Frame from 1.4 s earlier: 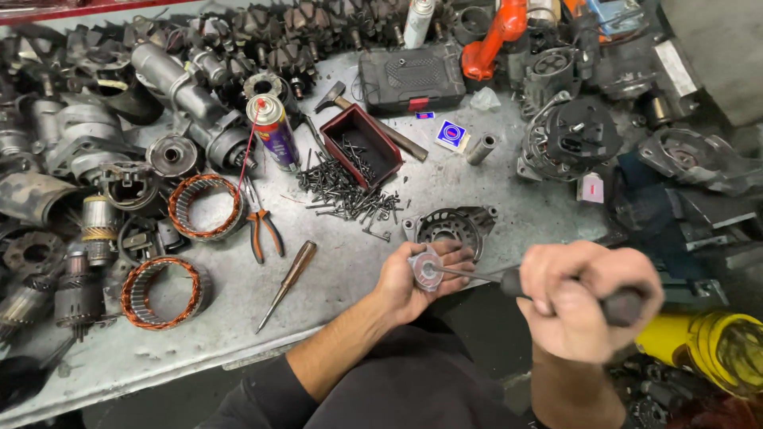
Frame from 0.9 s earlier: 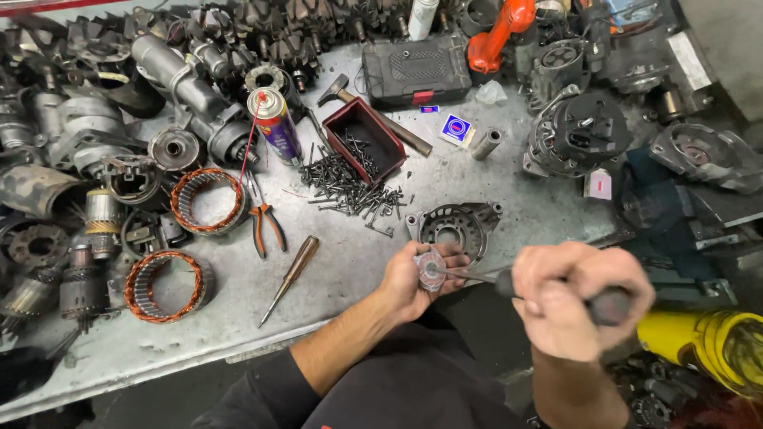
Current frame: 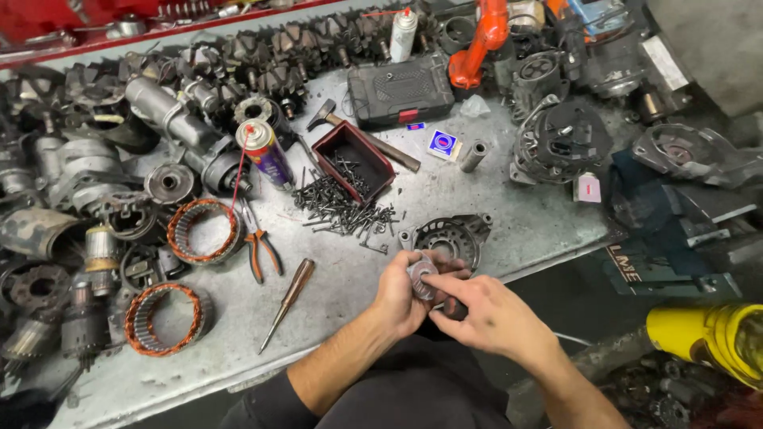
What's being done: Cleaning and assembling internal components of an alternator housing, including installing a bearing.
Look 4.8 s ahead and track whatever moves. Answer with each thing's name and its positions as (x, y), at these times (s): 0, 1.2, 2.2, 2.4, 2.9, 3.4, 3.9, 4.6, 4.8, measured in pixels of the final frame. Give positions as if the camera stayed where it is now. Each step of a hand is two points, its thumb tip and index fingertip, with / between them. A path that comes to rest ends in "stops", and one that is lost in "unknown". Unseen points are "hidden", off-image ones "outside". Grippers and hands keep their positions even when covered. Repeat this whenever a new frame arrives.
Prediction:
black-handled screwdriver: (560, 336) (538, 302) (568, 304) (548, 293) (553, 303) (552, 308) (517, 330) (558, 250) (536, 230)
red-sealed ball bearing: (422, 278) (436, 343) (437, 344) (438, 343) (436, 338) (437, 338) (432, 314) (434, 284) (433, 283)
clear plastic wrapper: (421, 269) (435, 346) (437, 346) (437, 345) (435, 340) (440, 342) (440, 309) (443, 289) (443, 288)
left hand: (417, 251)/(447, 255) (448, 317)/(467, 343) (464, 297)/(470, 341) (464, 300)/(463, 340) (455, 318)/(462, 333) (456, 307)/(458, 330) (439, 285)/(458, 306) (440, 308)/(450, 282) (442, 310)/(450, 281)
right hand: (436, 317)/(423, 278) (460, 357)/(463, 348) (465, 354)/(451, 338) (460, 347)/(462, 338) (458, 351)/(466, 337) (468, 362)/(469, 349) (486, 332)/(486, 321) (551, 263)/(591, 261) (534, 249)/(567, 251)

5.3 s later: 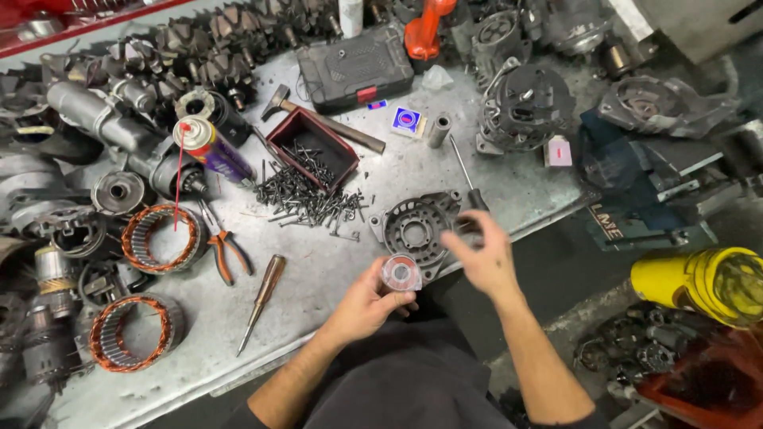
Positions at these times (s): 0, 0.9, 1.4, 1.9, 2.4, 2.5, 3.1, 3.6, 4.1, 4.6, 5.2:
red-sealed ball bearing: (401, 273) (415, 296) (440, 267) (456, 223) (423, 227) stops
clear plastic wrapper: (409, 279) (411, 295) (365, 267) (283, 230) (284, 240) (285, 240) (285, 229) stops
left hand: (411, 296)/(407, 269) (405, 284)/(406, 302) (374, 269)/(366, 275) (286, 235)/(273, 239) (285, 248)/(277, 253) (285, 246)/(277, 252) (284, 235)/(277, 239) (278, 237)/(263, 239) (280, 238)/(269, 243) (280, 238)/(268, 242) (280, 236)/(265, 237)
right hand: (451, 234)/(469, 217) (424, 287)/(417, 277) (445, 268)/(438, 263) (469, 213)/(448, 218) (415, 241)/(423, 224) (417, 242)/(421, 226) (413, 240)/(426, 217) (421, 250)/(413, 221) (415, 244)/(420, 219) (420, 249)/(412, 220) (422, 247)/(418, 224)

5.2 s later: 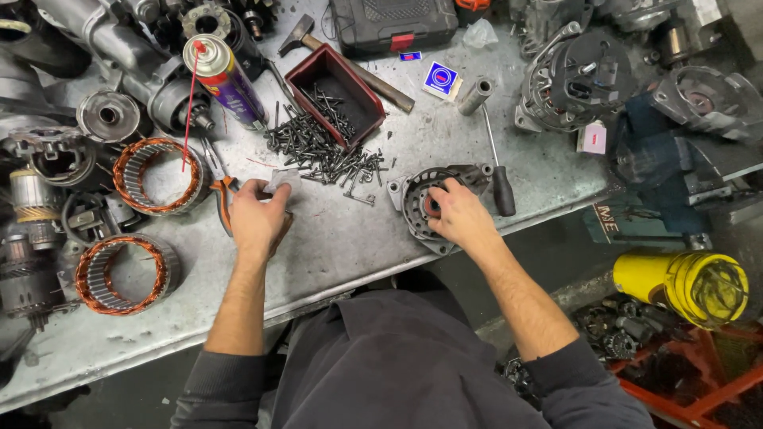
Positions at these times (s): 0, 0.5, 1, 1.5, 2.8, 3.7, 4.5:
red-sealed ball bearing: (434, 204) (434, 205) (431, 208) (431, 208) (435, 210) (393, 199) (384, 219)
clear plastic wrapper: (284, 181) (292, 167) (338, 105) stops
vented alternator housing: (434, 206) (434, 206) (434, 206) (435, 207) (442, 210) (391, 192) (377, 214)
steel socket tube: (475, 95) (475, 95) (475, 95) (475, 95) (475, 95) (475, 95) (417, 204)
left hand: (285, 187)/(269, 187) (298, 174)/(281, 175) (416, 219)/(397, 173) (421, 241)/(411, 178) (420, 213)/(407, 177) (343, 174)/(394, 163) (333, 203)/(387, 181)
right hand: (433, 221)/(433, 197) (428, 221)/(431, 201) (425, 215)/(444, 203) (427, 221)/(441, 207) (445, 228)/(446, 211) (476, 86)/(495, 83) (430, 187)/(441, 178)

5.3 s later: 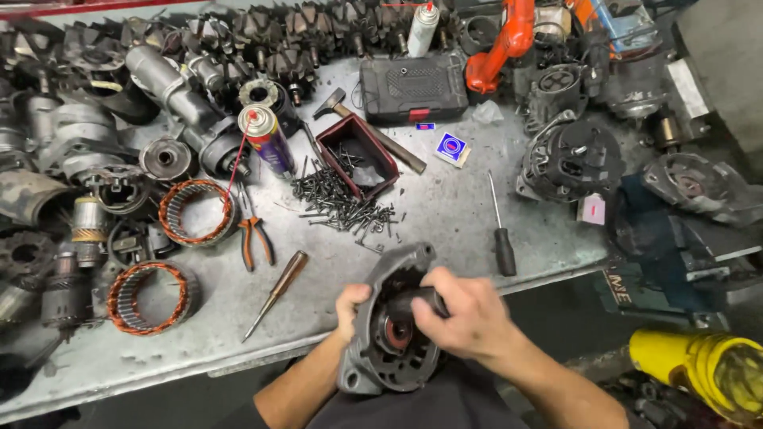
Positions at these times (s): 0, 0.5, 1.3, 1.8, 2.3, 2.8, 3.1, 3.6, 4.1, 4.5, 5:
red-sealed ball bearing: (398, 331) (391, 327) (397, 326) (397, 326) (401, 328) (397, 349) (402, 346) (396, 327) (380, 337) (384, 340) (388, 344)
vented alternator housing: (391, 324) (388, 320) (393, 321) (397, 321) (400, 323) (396, 343) (399, 340) (403, 331) (386, 336) (393, 339) (385, 347)
steel socket tube: (420, 303) (437, 299) (453, 316) (422, 328) (442, 317) (416, 340) (419, 337) (504, 331) (503, 332) (413, 339) (410, 342)
left hand: (363, 282)/(415, 276) (359, 282)/(416, 278) (376, 281)/(431, 286) (365, 281)/(418, 286) (378, 284)/(427, 286) (367, 281)/(434, 289) (376, 279)/(435, 285) (385, 261)/(433, 265) (341, 266)/(424, 270) (370, 283)/(419, 294) (363, 280)/(406, 298)
right hand: (431, 292)/(439, 279) (427, 298)/(435, 286) (462, 315)/(466, 302) (424, 327)/(432, 314) (443, 316)/(453, 304) (427, 331)/(437, 321) (425, 331)/(434, 323) (522, 325)/(517, 309) (529, 332)/(522, 311) (444, 329)/(445, 309) (416, 331)/(417, 317)

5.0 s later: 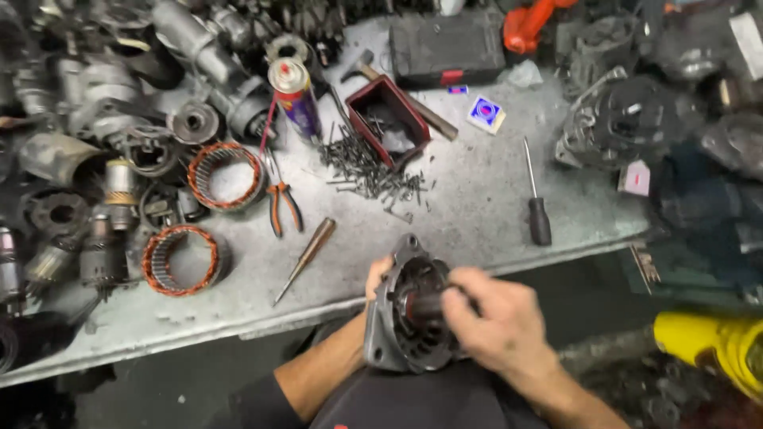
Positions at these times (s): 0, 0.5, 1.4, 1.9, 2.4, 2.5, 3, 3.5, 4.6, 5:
red-sealed ball bearing: (415, 307) (422, 283) (450, 300) (443, 307) (443, 316) (447, 316) hidden hidden (452, 330) (451, 334)
vented alternator housing: (411, 310) (422, 293) (444, 304) (438, 310) (435, 318) (440, 318) (440, 331) (441, 337) (448, 328) (452, 328)
steel socket tube: (441, 304) (517, 300) (544, 324) (558, 323) (465, 313) (495, 316) (461, 320) (471, 332) (472, 315) (482, 316)
left hand: (392, 244)/(435, 263) (425, 231)/(459, 255) (431, 237)/(490, 251) (432, 244)/(485, 267) (431, 252)/(486, 272) (427, 250)/(483, 271) (430, 260)/(474, 278) (434, 258)/(492, 274) (432, 254)/(489, 271) (437, 260)/(491, 277)
right hand: (448, 293)/(450, 279) (537, 291)/(533, 273) (588, 326)/(564, 300) (552, 314)/(564, 305) (463, 307)/(475, 303) (495, 305)/(498, 296) (456, 313)/(473, 311) (459, 326)/(477, 316) (467, 309)/(488, 307) (469, 311)/(499, 314)

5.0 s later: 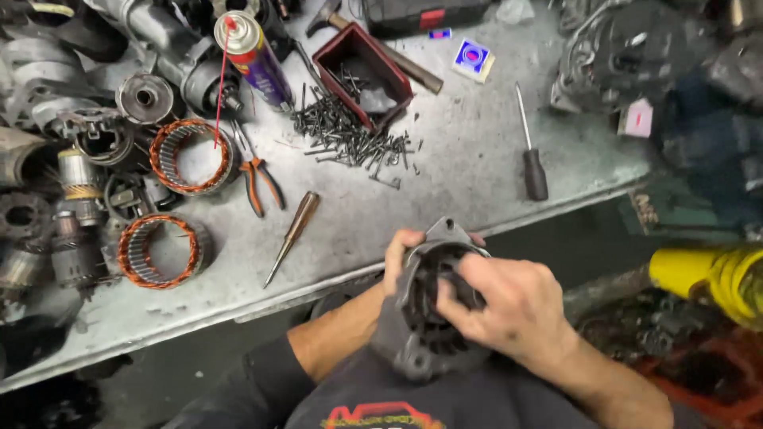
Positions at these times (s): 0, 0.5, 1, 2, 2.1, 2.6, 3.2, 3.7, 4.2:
red-sealed ball bearing: (431, 309) (430, 313) (432, 305) (436, 289) (440, 291) (443, 296) (447, 302) (440, 290) hidden
vented alternator housing: (432, 303) (425, 314) (429, 301) (432, 292) (434, 294) (442, 306) (440, 299) (438, 291) (452, 306)
steel socket tube: (455, 290) (450, 297) (450, 292) (509, 295) (493, 295) (466, 290) (478, 283) (482, 281) (497, 261)
left hand: (410, 235)/(466, 246) (409, 233)/(468, 245) (411, 232)/(467, 245) (408, 229)/(466, 245) (416, 231)/(472, 248) (427, 235)/(478, 254) (426, 229)/(480, 246) (427, 219)/(482, 240) (430, 221)/(472, 246)
right hand: (442, 286)/(472, 286) (438, 290)/(461, 283) (437, 287)/(463, 284) (497, 282)/(511, 280) (484, 284)/(499, 280) (451, 285)/(474, 276) (465, 283)/(491, 277) (477, 270)/(491, 261) (514, 238)/(503, 238)

